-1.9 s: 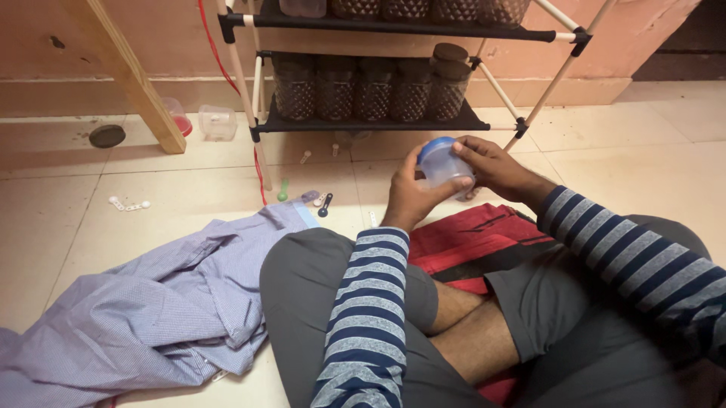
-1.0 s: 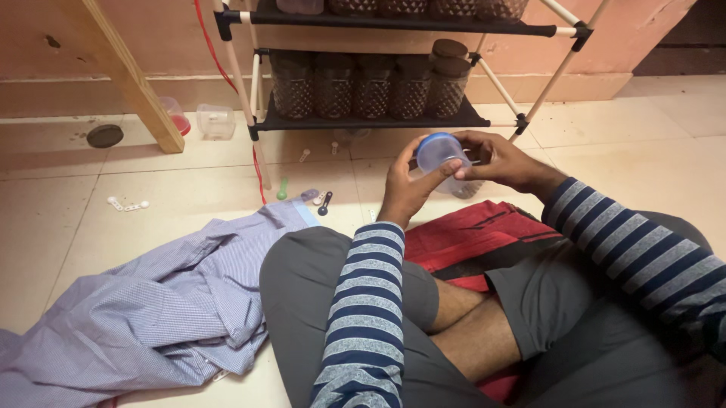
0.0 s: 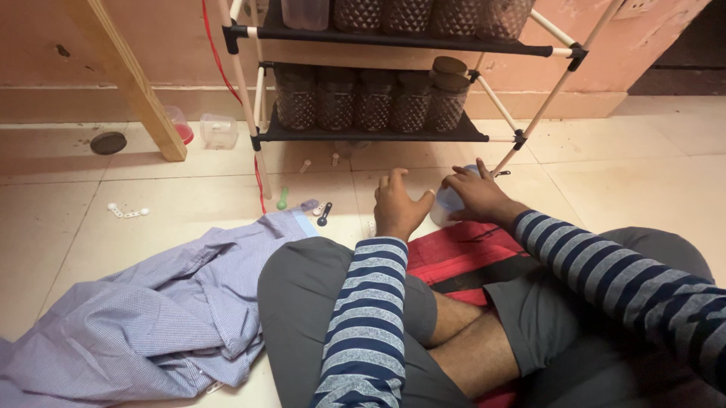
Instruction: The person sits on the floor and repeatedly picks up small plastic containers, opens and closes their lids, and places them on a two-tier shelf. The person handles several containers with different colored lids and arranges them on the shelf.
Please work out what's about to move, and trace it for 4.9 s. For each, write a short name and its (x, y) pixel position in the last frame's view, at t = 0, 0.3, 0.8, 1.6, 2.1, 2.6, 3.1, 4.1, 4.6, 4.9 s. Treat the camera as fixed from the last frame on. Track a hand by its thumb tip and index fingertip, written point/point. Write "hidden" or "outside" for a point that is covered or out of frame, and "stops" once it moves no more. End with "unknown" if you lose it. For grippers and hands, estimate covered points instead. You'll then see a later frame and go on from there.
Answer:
diamond-textured jar with brown lid: (447, 103) (447, 103) (449, 102) (437, 156) (439, 178) (432, 186) (433, 189) (435, 199) stops
diamond-textured jar with brown lid: (410, 102) (410, 102) (410, 102) (410, 102) (410, 102) (410, 102) (410, 102) (410, 102) (408, 92) (456, 102)
left hand: (430, 194)/(404, 172) (432, 195)/(405, 173) (434, 190)/(409, 171) (454, 181)/(418, 146) (448, 204)/(430, 158) (438, 217)/(410, 159) (442, 225)/(410, 172) (448, 231)/(427, 188) (449, 224)/(430, 186) (447, 213)/(427, 189)
right hand: (452, 220)/(445, 187) (445, 193)/(452, 171) (451, 105)/(470, 70) (456, 158)/(447, 115) (451, 173)/(437, 158) (433, 200)/(428, 162) (432, 209)/(426, 173) (430, 100)/(436, 69) (426, 90)/(436, 81) (484, 107)/(494, 99)

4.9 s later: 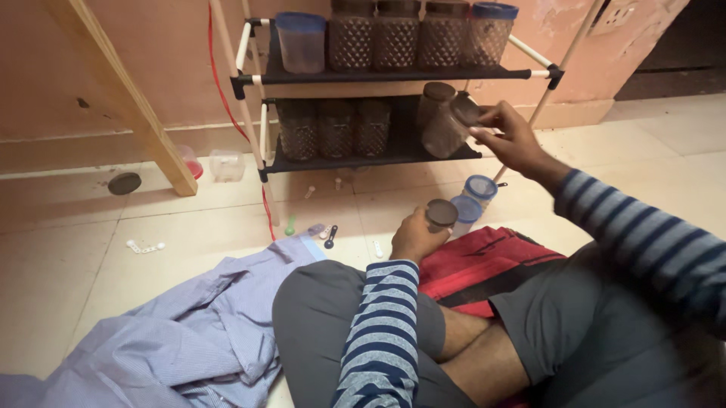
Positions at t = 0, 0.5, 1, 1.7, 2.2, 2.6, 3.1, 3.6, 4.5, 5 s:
diamond-textured jar with brown lid: (439, 221) hidden hidden (432, 234) (433, 225) (434, 224) (434, 223) (435, 223) (431, 219) (435, 238)
diamond-textured jar with brown lid: (450, 127) (446, 198) (449, 210) (452, 207) (530, 209) (513, 212) stops
diamond-textured jar with brown lid: (433, 103) (433, 103) (433, 103) (433, 103) (433, 103) (433, 103) (433, 103) (433, 103) (434, 115) (464, 159)
left hand: (449, 233)/(428, 210) (462, 228)/(429, 192) (447, 234)/(438, 188) (449, 242)/(427, 191) (448, 239)/(427, 198) (448, 239)/(426, 200) (449, 240)/(427, 201) (451, 237)/(428, 199) (450, 230)/(428, 196) (446, 203)/(406, 174)
right hand: (475, 133)/(484, 125) (476, 190)/(480, 185) (462, 210)/(454, 188) (475, 208)/(462, 173) (543, 199)/(540, 185) (519, 210)/(516, 183) (523, 199)/(533, 189) (474, 159)/(474, 139) (437, 129)/(451, 103) (486, 159)/(482, 131)

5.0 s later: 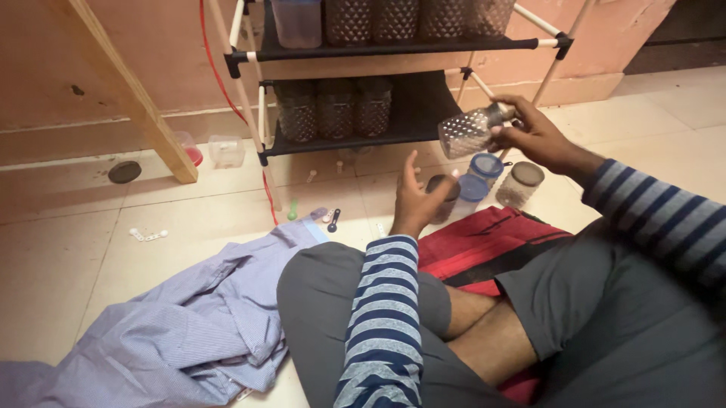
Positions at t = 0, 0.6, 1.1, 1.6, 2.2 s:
diamond-textured jar with brown lid: (473, 130) (457, 179) (451, 181) (453, 178) (457, 181)
left hand: (455, 178)/(413, 149) (435, 161)/(429, 164) (418, 164)/(432, 176) (428, 160)/(430, 169) (444, 166)/(433, 162)
right hand: (496, 130)/(492, 100) (479, 171)/(463, 167) (472, 201)/(458, 156) (474, 189)/(459, 155) (481, 168)/(465, 181)

